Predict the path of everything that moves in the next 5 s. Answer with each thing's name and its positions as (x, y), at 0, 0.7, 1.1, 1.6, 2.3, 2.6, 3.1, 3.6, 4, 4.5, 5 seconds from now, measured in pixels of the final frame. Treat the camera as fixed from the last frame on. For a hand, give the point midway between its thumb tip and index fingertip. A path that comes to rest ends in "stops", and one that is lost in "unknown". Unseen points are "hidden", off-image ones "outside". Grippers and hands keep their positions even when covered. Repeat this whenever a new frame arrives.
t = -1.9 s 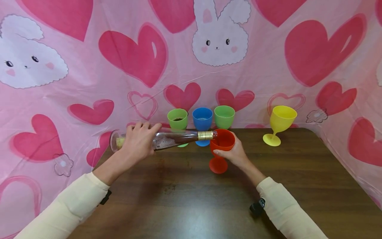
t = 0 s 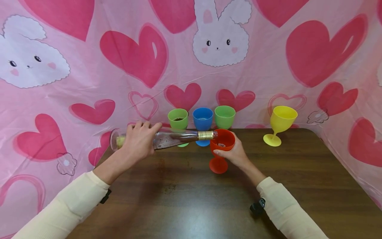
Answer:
clear glass wine bottle: (162, 139) (162, 139) (162, 139) (162, 139) (162, 139) (162, 139) (162, 139) (165, 141) (173, 146) (168, 133) (172, 136)
red plastic goblet: (221, 149) (221, 149) (221, 149) (222, 149) (222, 149) (222, 148) (222, 150) (222, 150) (222, 150) (227, 148) (244, 137)
left hand: (156, 138) (156, 137) (155, 138) (155, 137) (156, 138) (156, 137) (156, 138) (159, 143) (168, 150) (170, 144) (174, 147)
right hand: (219, 142) (218, 142) (219, 142) (219, 142) (219, 142) (219, 142) (219, 142) (219, 142) (220, 142) (227, 140) (245, 128)

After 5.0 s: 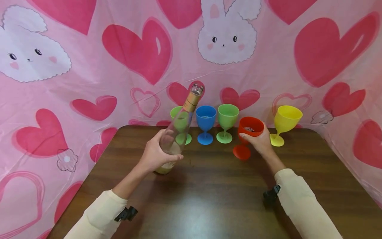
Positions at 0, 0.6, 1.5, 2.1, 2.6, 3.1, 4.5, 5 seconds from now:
clear glass wine bottle: (176, 133) (178, 134) (175, 131) (173, 132) (177, 135) (183, 141) (170, 140) (167, 136)
red plastic goblet: (248, 136) (249, 124) stops
yellow plastic goblet: (285, 123) (285, 123) (285, 125) (285, 128) (268, 140) (238, 145) (223, 144) (224, 143)
left hand: (178, 145) (178, 145) (176, 142) (174, 143) (176, 145) (178, 149) (165, 141) (162, 135)
right hand: (249, 127) (253, 114) (297, 109) (292, 118) (270, 133) (239, 140) (222, 137) (222, 137)

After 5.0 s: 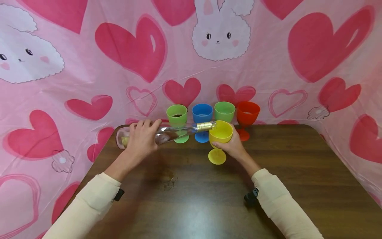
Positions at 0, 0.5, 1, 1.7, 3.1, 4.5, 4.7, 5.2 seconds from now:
left hand: (159, 133) (154, 129) (155, 126) stops

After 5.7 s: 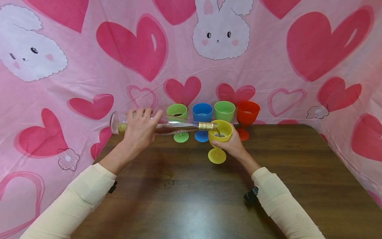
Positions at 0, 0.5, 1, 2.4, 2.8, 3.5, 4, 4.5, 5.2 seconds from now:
clear glass wine bottle: (162, 125) (162, 123) (162, 123) (163, 126) (167, 133) (154, 123) (149, 121) (145, 120) (139, 115)
yellow plastic goblet: (220, 139) (219, 139) (219, 139) (220, 139) (220, 139) (223, 140) (248, 140) (269, 131) (273, 121)
left hand: (155, 120) (157, 118) (155, 117) (155, 121) (160, 133) (155, 129) (151, 127) (149, 127) (143, 122)
right hand: (217, 133) (217, 132) (217, 132) (217, 132) (218, 133) (222, 133) (249, 134) (272, 124) (278, 112)

